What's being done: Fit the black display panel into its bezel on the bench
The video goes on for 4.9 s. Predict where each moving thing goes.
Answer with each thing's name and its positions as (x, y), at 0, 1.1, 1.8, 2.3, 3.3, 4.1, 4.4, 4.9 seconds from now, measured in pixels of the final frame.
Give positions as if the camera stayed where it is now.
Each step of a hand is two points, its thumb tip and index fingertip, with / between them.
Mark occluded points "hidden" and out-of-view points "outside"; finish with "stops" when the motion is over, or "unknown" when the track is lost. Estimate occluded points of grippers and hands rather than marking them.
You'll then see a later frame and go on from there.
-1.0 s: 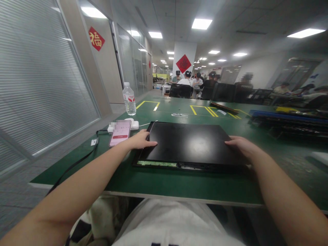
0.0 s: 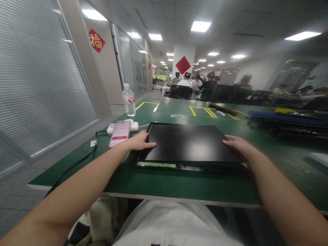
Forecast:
left hand: (157, 145)/(153, 139) (157, 145)/(153, 136) (159, 147)/(152, 133) (159, 147)/(153, 133) (156, 154)/(158, 138) (151, 161)/(163, 141) (152, 161)/(164, 142) (149, 140)/(151, 137)
right hand: (221, 142)/(219, 137) (227, 140)/(225, 132) (230, 140)/(226, 135) (226, 142)/(222, 138) (227, 143)/(224, 141) (223, 147)/(221, 143) (224, 147)/(221, 142) (226, 148)/(221, 142)

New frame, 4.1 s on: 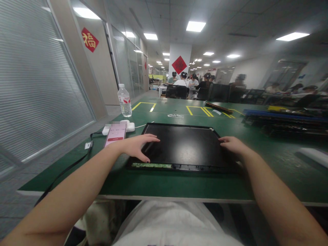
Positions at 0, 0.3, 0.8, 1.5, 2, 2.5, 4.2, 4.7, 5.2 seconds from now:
left hand: (148, 162)/(160, 141) (149, 162)/(161, 142) (146, 141)/(148, 138) (137, 144)/(144, 142) (138, 143)/(144, 141) (139, 141)/(144, 139) stops
right hand: (219, 145)/(217, 141) (220, 145)/(218, 141) (222, 146)/(217, 141) (223, 147)/(218, 143) (222, 146)/(218, 142) (224, 147)/(218, 142) (210, 132)/(212, 128) stops

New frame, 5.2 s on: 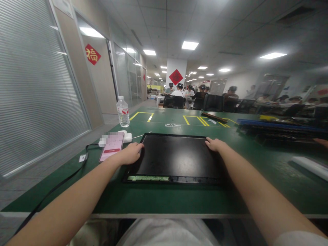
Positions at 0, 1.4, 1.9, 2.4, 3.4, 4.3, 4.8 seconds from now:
left hand: (138, 153)/(143, 148) (137, 152)/(145, 148) (157, 176)/(164, 165) (161, 177)/(167, 166) (166, 176)/(169, 173) (167, 176)/(168, 172) (159, 162)/(162, 162)
right hand: (204, 140)/(207, 138) (216, 156)/(211, 150) (215, 172)/(207, 147) (222, 182)/(211, 152) (222, 180)/(211, 152) (216, 157)/(213, 149) (214, 153)/(212, 148)

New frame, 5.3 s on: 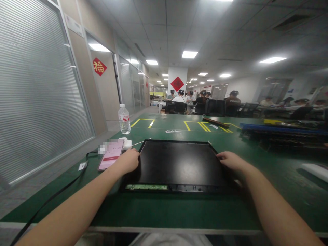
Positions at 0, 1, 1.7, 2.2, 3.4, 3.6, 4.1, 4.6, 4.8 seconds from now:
black display panel: (178, 162) (179, 163) (179, 162) (178, 162) (179, 162) (180, 159) (180, 156) stops
black bezel frame with green circuit strip: (178, 188) (178, 188) (178, 188) (178, 188) (178, 188) (178, 184) (179, 179) stops
left hand: (135, 160)/(140, 160) (136, 160)/(141, 158) (133, 161)/(139, 162) (134, 162)/(140, 162) (135, 161)/(146, 153) (139, 157)/(146, 147) (141, 150)/(143, 142) (146, 149)/(143, 142) (147, 148)/(145, 142)

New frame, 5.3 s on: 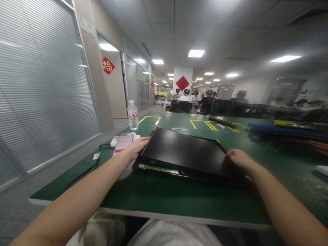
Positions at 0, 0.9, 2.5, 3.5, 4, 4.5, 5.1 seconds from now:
black display panel: (188, 151) (188, 152) (196, 141) (231, 136) (244, 145) (242, 145) (241, 143)
left hand: (155, 144)/(155, 138) (159, 148)/(157, 145) unknown
right hand: (231, 159)/(226, 159) (230, 160)/(226, 159) (237, 139)/(237, 138) (260, 140)/(262, 138) (265, 144)/(272, 143) (261, 148)/(269, 147) (261, 154)/(267, 152)

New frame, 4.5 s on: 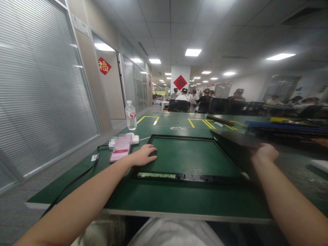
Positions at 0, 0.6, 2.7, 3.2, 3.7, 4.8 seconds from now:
black display panel: (240, 142) (239, 141) (234, 138) (226, 130) (209, 134) (188, 132)
left hand: (157, 158)/(158, 152) (158, 158)/(158, 152) (157, 157)/(157, 151) (158, 149)/(158, 143) (153, 133)/(156, 136) (150, 134)/(149, 126)
right hand: (259, 145)/(266, 144) (259, 150)/(264, 148) (255, 141)/(257, 137) (258, 137)/(261, 134) unknown

